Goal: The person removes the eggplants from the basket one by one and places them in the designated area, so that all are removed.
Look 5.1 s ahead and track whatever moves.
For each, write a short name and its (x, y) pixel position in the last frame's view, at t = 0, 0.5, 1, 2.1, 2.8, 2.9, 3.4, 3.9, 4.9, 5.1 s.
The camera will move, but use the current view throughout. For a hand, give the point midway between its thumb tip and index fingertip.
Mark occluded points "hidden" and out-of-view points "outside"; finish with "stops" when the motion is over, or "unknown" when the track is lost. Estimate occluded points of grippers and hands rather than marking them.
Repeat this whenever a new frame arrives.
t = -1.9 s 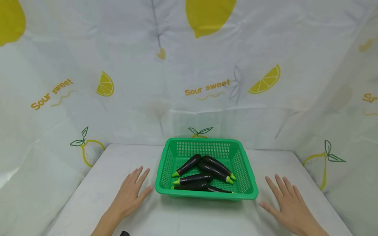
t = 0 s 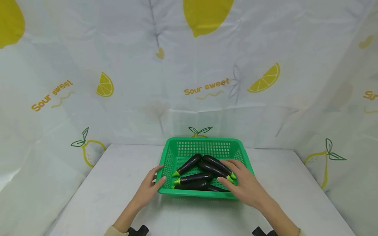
dark purple eggplant with green stem: (193, 186) (193, 186) (193, 186) (195, 184) (206, 178) (210, 176) (222, 168) (237, 158) (263, 151) (267, 154)
right hand: (224, 171) (211, 173) (202, 176) (205, 180) (220, 175) (223, 173) (240, 166) (257, 158) (284, 152) (286, 155)

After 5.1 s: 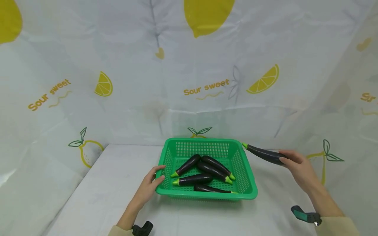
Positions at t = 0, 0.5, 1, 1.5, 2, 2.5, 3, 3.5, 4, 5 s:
dark purple eggplant with green stem: (266, 155) (265, 168) (264, 173) (264, 173) (263, 171) (263, 169) stops
right hand: (284, 156) (283, 167) (281, 170) (281, 169) (281, 167) (283, 167) (281, 163) (276, 158) (263, 155) (231, 160)

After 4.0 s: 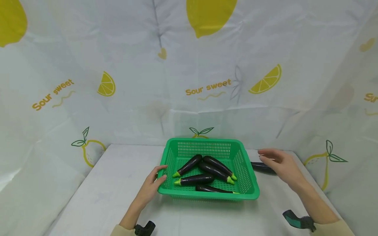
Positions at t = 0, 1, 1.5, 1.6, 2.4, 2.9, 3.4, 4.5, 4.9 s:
dark purple eggplant with green stem: (196, 179) (196, 179) (196, 179) (196, 179) (196, 179) (195, 179) (193, 178) (199, 173) (203, 170)
right hand: (265, 155) (232, 160) (220, 163) (218, 164) (209, 172) (207, 175) (207, 173) (211, 170) (218, 166)

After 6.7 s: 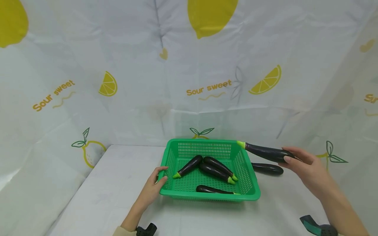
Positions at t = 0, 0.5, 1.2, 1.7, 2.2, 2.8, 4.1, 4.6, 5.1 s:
dark purple eggplant with green stem: (268, 153) (278, 158) (274, 170) (268, 175) stops
right hand: (288, 155) (299, 159) (293, 172) (286, 175) (285, 176) (289, 176) (270, 149) (253, 141) (234, 136)

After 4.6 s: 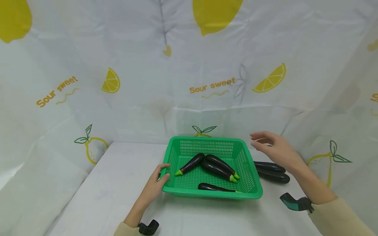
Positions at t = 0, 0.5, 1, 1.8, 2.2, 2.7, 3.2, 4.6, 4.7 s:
dark purple eggplant with green stem: (191, 164) (191, 164) (191, 164) (191, 164) (191, 164) (191, 164) (191, 165) (190, 173) (190, 173)
right hand: (256, 140) (237, 135) (223, 134) (210, 138) (205, 141) (202, 148) (201, 152) (196, 163) (196, 163)

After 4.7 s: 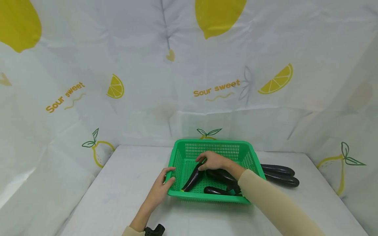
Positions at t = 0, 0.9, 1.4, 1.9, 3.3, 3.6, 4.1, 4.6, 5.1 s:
dark purple eggplant with green stem: (195, 176) (195, 177) (199, 168) (208, 162) (260, 158) (269, 159) (282, 163) (293, 168) (293, 175)
right hand: (201, 166) (204, 168) (210, 158) (222, 153) (283, 155) (292, 157) (306, 162) (314, 170) (313, 179)

